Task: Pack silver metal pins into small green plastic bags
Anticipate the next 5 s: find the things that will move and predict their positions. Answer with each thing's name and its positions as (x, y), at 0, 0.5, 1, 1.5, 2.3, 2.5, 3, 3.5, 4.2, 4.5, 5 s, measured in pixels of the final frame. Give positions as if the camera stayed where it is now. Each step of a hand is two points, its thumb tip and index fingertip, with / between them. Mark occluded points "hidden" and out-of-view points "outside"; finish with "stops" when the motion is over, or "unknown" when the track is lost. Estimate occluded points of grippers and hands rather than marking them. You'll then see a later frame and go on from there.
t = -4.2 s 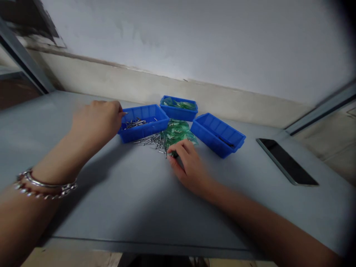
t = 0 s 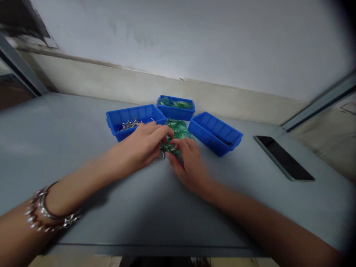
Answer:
silver metal pin: (166, 145) (166, 147) (169, 149) (167, 148) (169, 146) (170, 145) (135, 106) hidden hidden hidden hidden
left hand: (157, 143)/(171, 140) (165, 148)/(173, 144) (168, 146)/(167, 150) (166, 146)/(167, 148) (164, 143)/(165, 146) (163, 141)/(166, 143) (136, 112)/(135, 98) (126, 120)/(117, 114) (129, 125)/(126, 125) (153, 136)/(153, 132) (144, 145)/(152, 144)
right hand: (168, 152)/(168, 146) (171, 150)/(169, 155) (170, 151)/(168, 157) (172, 150)/(169, 158) (173, 149)/(170, 158) (173, 149)/(170, 157) (175, 156)/(172, 164) (175, 162)/(172, 167) (172, 163)/(169, 170) (169, 160)/(166, 166) (165, 159)/(162, 165)

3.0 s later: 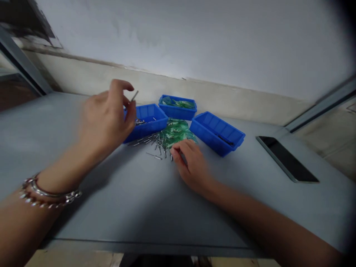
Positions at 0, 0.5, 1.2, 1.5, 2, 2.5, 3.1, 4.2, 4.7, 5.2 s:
silver metal pin: hidden hidden hidden hidden hidden hidden hidden hidden (150, 115) (165, 142)
left hand: (134, 103)/(133, 89) (125, 113)/(116, 108) (128, 118)/(125, 119) (152, 129)/(152, 126) (143, 139)/(151, 139) (146, 139)/(149, 144) (144, 140)/(148, 143) (146, 137)/(147, 137) (148, 131)/(151, 130) (164, 143)/(166, 145)
right hand: (173, 149)/(171, 157) (174, 156)/(171, 161) (170, 157)/(167, 163) (167, 153)/(164, 159) (163, 152)/(161, 159) (163, 154)/(160, 160) (162, 154)/(160, 160) (159, 155)/(158, 161) (163, 149)/(160, 154) (168, 140)/(166, 150)

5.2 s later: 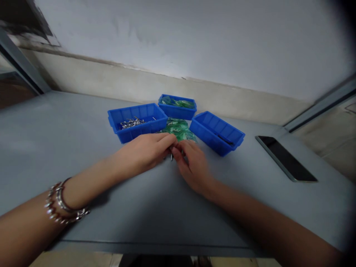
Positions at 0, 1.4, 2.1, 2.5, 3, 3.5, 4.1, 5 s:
silver metal pin: (171, 148) (160, 124) hidden hidden hidden hidden hidden hidden
left hand: (171, 149)/(172, 151) (159, 126)/(160, 122) (135, 120)/(134, 121) (134, 124)/(135, 126) (161, 146)/(160, 144) (155, 147)/(155, 147) (159, 150)/(156, 146) (152, 147)/(156, 145)
right hand: (174, 147)/(172, 156) (182, 146)/(181, 151) (181, 154)/(182, 163) (179, 155)/(178, 164) (174, 153)/(171, 160) stops

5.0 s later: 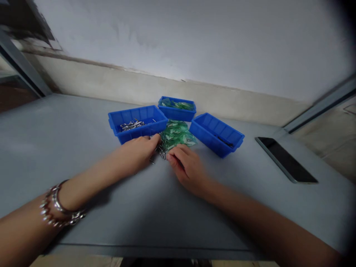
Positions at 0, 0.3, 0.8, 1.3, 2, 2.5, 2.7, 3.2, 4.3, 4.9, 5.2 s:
silver metal pin: hidden (156, 137) (171, 152) (169, 150) (170, 147) (165, 134) (163, 123) hidden hidden hidden hidden
left hand: (151, 149)/(155, 146) (155, 139)/(158, 134) (169, 152)/(176, 147) (169, 150)/(174, 148) (168, 146)/(172, 147) (163, 136)/(164, 134) (156, 124)/(156, 122) (142, 120)/(138, 121) (153, 132)/(152, 128) (157, 149)/(158, 150) (156, 149)/(157, 151)
right hand: (169, 155)/(168, 164) (172, 153)/(169, 157) (175, 148)/(173, 153) (177, 147)/(178, 159) (178, 147)/(181, 160) (178, 147)/(177, 150) (178, 151)/(177, 157) (178, 156)/(177, 162) (174, 158)/(171, 163) (170, 158)/(168, 165) (170, 159)/(168, 166)

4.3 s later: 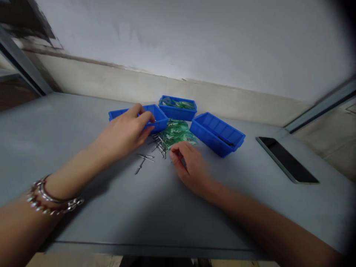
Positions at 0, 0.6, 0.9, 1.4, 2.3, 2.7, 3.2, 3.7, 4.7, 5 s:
silver metal pin: hidden hidden hidden hidden hidden (155, 132) (168, 143) stops
left hand: (151, 126)/(150, 122) (156, 144)/(156, 145) (154, 144)/(156, 146) (151, 145)/(154, 144) (145, 142)/(150, 138) (153, 135)/(156, 131) (162, 145)/(168, 145) (161, 148)/(167, 146) (165, 141)/(164, 143) (166, 141)/(165, 142)
right hand: (172, 153)/(169, 158) (168, 153)/(166, 160) (168, 153)/(166, 160) (167, 155)/(164, 158) (174, 155)/(169, 153) (178, 149)/(172, 151) (173, 148)/(172, 145) (174, 143)/(173, 151) stops

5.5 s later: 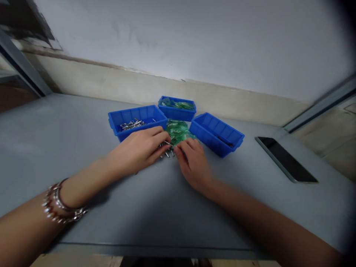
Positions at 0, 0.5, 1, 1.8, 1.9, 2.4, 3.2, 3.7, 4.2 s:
silver metal pin: (169, 144) (168, 146) (170, 145) (168, 130) (163, 119) (145, 120) hidden hidden hidden
left hand: (168, 146)/(168, 146) (165, 147)/(164, 147) (163, 143)/(160, 147) (163, 133)/(158, 137) (158, 125)/(152, 130) (143, 120)/(134, 127) (144, 124)/(137, 128) (149, 125)/(144, 124) (165, 159)/(165, 157)
right hand: (175, 147)/(174, 156) (179, 146)/(176, 154) (178, 145)/(177, 155) (177, 149)/(176, 143) (174, 155)/(171, 151) (178, 162)/(174, 156) (175, 162)/(178, 150) (178, 159)/(178, 154) (174, 156)/(171, 152)

